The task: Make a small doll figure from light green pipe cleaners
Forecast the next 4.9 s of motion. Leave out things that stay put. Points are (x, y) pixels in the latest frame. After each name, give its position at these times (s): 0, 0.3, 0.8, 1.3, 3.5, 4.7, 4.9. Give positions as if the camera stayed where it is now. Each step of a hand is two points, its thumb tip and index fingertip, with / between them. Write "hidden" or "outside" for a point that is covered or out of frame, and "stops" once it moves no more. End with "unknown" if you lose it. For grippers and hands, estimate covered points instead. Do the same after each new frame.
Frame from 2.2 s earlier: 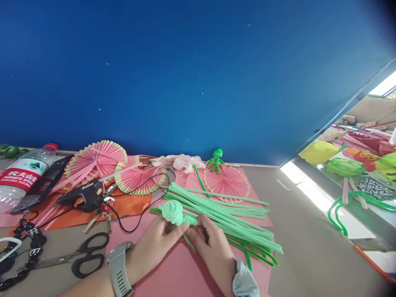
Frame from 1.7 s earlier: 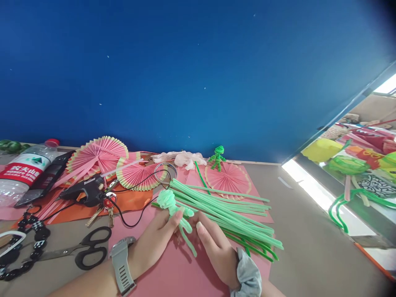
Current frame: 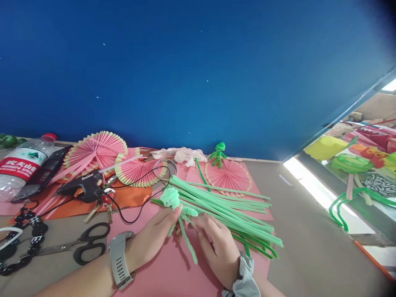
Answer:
light green pipe cleaner doll: (176, 206) (175, 206) (174, 209) (173, 222) (175, 210) (170, 201) (173, 205)
left hand: (180, 210)/(185, 225) (185, 212)/(187, 230) (186, 215)/(196, 207) (185, 228)/(193, 235) (186, 219)/(188, 237) (184, 206)/(182, 234) (188, 212)/(182, 241)
right hand: (200, 227)/(192, 228) (199, 226)/(192, 227) (192, 231)/(193, 234) (190, 241)/(192, 250) unknown

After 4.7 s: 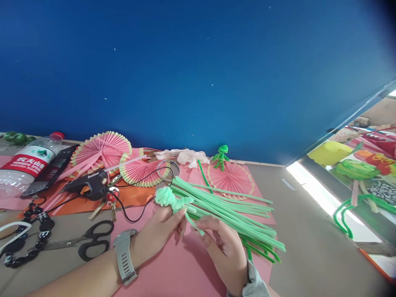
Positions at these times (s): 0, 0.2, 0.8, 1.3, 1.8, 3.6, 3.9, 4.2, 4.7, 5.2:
light green pipe cleaner doll: (173, 202) (176, 207) (176, 204) (178, 209) (178, 210) (179, 206) (180, 206) (180, 207) (181, 207) (178, 205)
left hand: (187, 207)/(185, 236) (191, 214)/(184, 242) (184, 209)/(187, 235) (189, 213)/(186, 244) (185, 217)/(183, 240) (186, 212)/(191, 229) (187, 213)/(179, 238) (187, 214)/(178, 234) (189, 213)/(186, 237) (190, 211)/(191, 231)
right hand: (203, 229)/(197, 227) (201, 238)/(193, 242) (204, 230)/(200, 227) (202, 231)/(195, 228) (199, 225)/(199, 228) (196, 225)/(188, 225) (197, 227)/(189, 218) (198, 228)/(190, 225) (204, 224)/(200, 227) (205, 209)/(205, 208)

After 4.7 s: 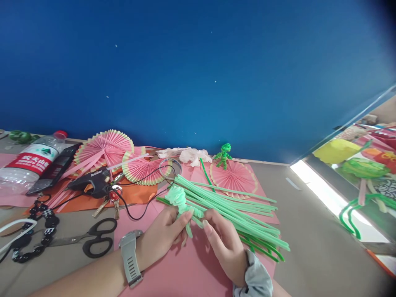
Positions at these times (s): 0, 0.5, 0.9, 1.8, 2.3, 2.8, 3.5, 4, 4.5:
light green pipe cleaner doll: (183, 205) (180, 203) (168, 194) (175, 201) (179, 203) (183, 205) (183, 207) (178, 208) (176, 204)
light green pipe cleaner: hidden (229, 208) (218, 200) (234, 232) (239, 229) (246, 226) (244, 225) stops
left hand: (191, 211)/(188, 234) (192, 209)/(193, 229) (181, 199)/(182, 221) (187, 213)/(184, 223) (190, 212)/(186, 233) (188, 215)/(197, 223) (191, 213)/(189, 241) (194, 215)/(194, 239) (181, 211)/(180, 235)
right hand: (206, 222)/(202, 225) (207, 207)/(207, 206) (219, 214)/(211, 198) (204, 230)/(189, 220) (207, 223)/(198, 219) (211, 215)/(209, 219) (209, 220)/(205, 220) (203, 229)/(192, 224) (201, 219)/(197, 215)

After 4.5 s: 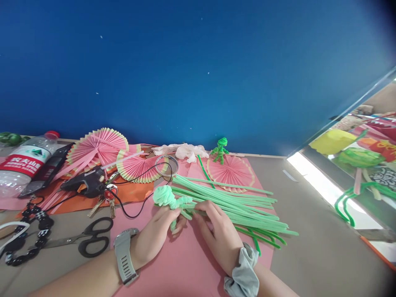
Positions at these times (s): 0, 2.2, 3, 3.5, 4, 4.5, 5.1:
light green pipe cleaner doll: (172, 201) (181, 197) (183, 200) (183, 200) (181, 198) (183, 199) (186, 198)
left hand: (177, 207)/(176, 232) (177, 198)/(177, 216) (183, 209)/(185, 219) (184, 209)/(187, 217) (182, 210)/(187, 217) (182, 205)/(182, 219) (186, 210)/(184, 226)
right hand: (198, 215)/(194, 211) (209, 217)/(199, 206) (202, 223)/(193, 219) (202, 227)/(195, 228) (198, 236)/(196, 243) (197, 220)/(192, 219) (195, 218)/(193, 221)

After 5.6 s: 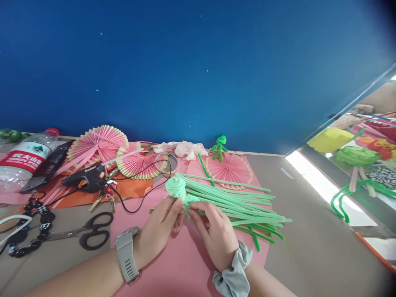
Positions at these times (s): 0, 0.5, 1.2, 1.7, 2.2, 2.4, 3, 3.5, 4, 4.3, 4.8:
right hand: (193, 212)/(189, 210) (194, 211)/(192, 213) (195, 213)/(191, 214) (194, 213)/(188, 211) (195, 210)/(193, 209) (196, 209)/(193, 210) (200, 209)/(200, 209) (195, 211)/(190, 203) (195, 213)/(189, 206) (198, 211)/(191, 206) (198, 213)/(192, 203)

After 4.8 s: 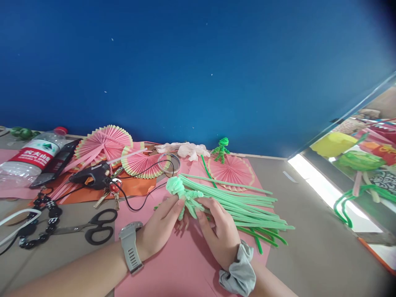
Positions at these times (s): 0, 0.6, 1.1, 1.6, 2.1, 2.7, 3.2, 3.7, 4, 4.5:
light green pipe cleaner doll: (182, 193) (174, 183) (184, 191) (188, 193) (187, 193) (188, 192) (189, 192) (185, 190) (186, 192) (187, 193)
left hand: (185, 200)/(185, 222) (176, 191)/(179, 209) (185, 199)/(187, 211) (187, 201)/(190, 210) (187, 200)/(189, 210) (188, 199)/(190, 212) (189, 201)/(190, 215) (185, 198)/(188, 210) (186, 197)/(191, 208) (188, 200)/(190, 212)
right hand: (201, 211)/(195, 202) (209, 203)/(205, 202) (201, 208)/(199, 210) (199, 207)/(203, 213) (196, 207)/(195, 209) (197, 208)/(196, 214) (196, 211)/(197, 218) (196, 211)/(192, 210) (197, 210)/(193, 214) (198, 210)/(194, 215)

